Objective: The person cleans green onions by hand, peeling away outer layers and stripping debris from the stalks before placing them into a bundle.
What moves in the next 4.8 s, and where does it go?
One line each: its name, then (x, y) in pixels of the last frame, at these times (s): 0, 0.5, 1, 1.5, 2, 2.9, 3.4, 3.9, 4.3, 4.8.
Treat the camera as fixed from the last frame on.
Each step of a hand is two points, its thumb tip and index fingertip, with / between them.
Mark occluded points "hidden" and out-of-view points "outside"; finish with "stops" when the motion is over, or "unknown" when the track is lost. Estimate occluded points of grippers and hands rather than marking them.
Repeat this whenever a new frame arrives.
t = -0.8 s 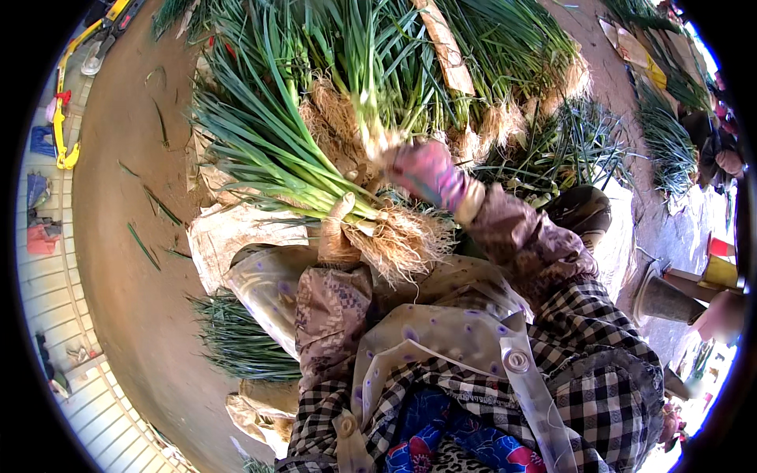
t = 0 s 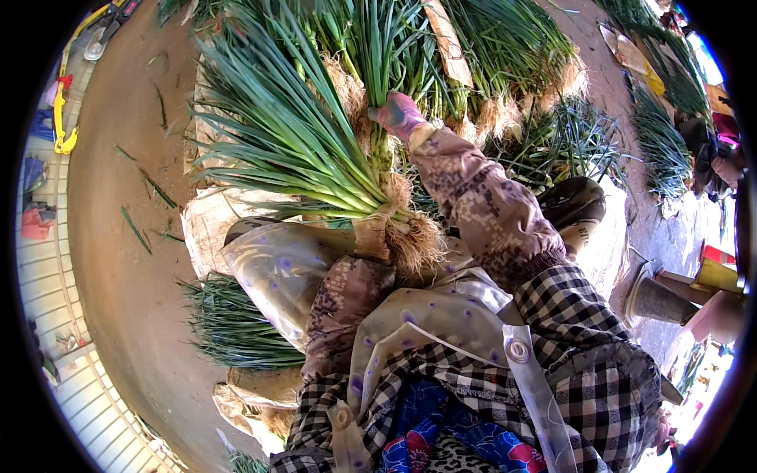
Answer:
bundle of green onions: (337, 175) (322, 196) (309, 195) (315, 188) (304, 199) (308, 188) (308, 199) (318, 196) stops
single green onion: (374, 124) (347, 146) (330, 149) (331, 131) (331, 147) (335, 137) (330, 152) (352, 153) (355, 154) (367, 156)
single green onion: (382, 128) (388, 149) (382, 147) (346, 148) (380, 154) (358, 138) (368, 155) (393, 166) (402, 160) (399, 175)
left hand: (387, 208)/(391, 207) (365, 204)/(374, 202) (349, 204)/(362, 194) (360, 209)/(372, 192) (342, 207)/(352, 188) (339, 209)/(350, 193) (346, 206)/(359, 197) (363, 213)/(371, 210) (371, 206)/(385, 203) (372, 223)/(382, 215)
right hand: (362, 115)/(375, 108) (408, 167)/(400, 169) (448, 163)/(439, 159) (350, 141)/(350, 138) (415, 196)/(411, 198) (363, 173)/(354, 169) (458, 194)/(452, 189) (390, 166)/(388, 164) (437, 244)/(434, 239) (359, 155)/(357, 138)

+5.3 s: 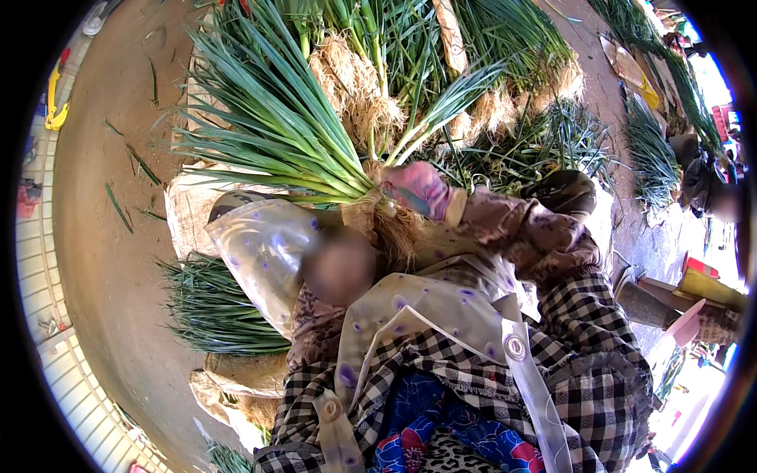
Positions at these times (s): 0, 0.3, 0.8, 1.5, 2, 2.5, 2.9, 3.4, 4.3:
bundle of green onions: (329, 168) (327, 170) (324, 174) (327, 174) (321, 171) (324, 169) (318, 175) (310, 174) (322, 169)
single green onion: (407, 140) (400, 143) (394, 143) (395, 127) (405, 136) (379, 118) (357, 137) hidden hidden
single green onion: (418, 143) (410, 153) (404, 158) (416, 138) (420, 145) (389, 119) (365, 141) (351, 128) (399, 113)
left hand: (367, 199)/(379, 194) (363, 201)/(374, 196) (367, 188)/(365, 183) (373, 191)/(375, 179) (368, 188)/(370, 173) (374, 188)/(378, 183) (358, 183)/(363, 159) (340, 192)/(348, 164) (367, 189)/(372, 171)
right hand: (382, 172)/(380, 180) (409, 155)/(401, 144) (396, 147)/(403, 146) (387, 172)/(393, 166) (449, 230)/(440, 222) (383, 151)/(387, 146) (394, 162)/(398, 156) (374, 167)/(370, 169) (421, 169)/(418, 155)

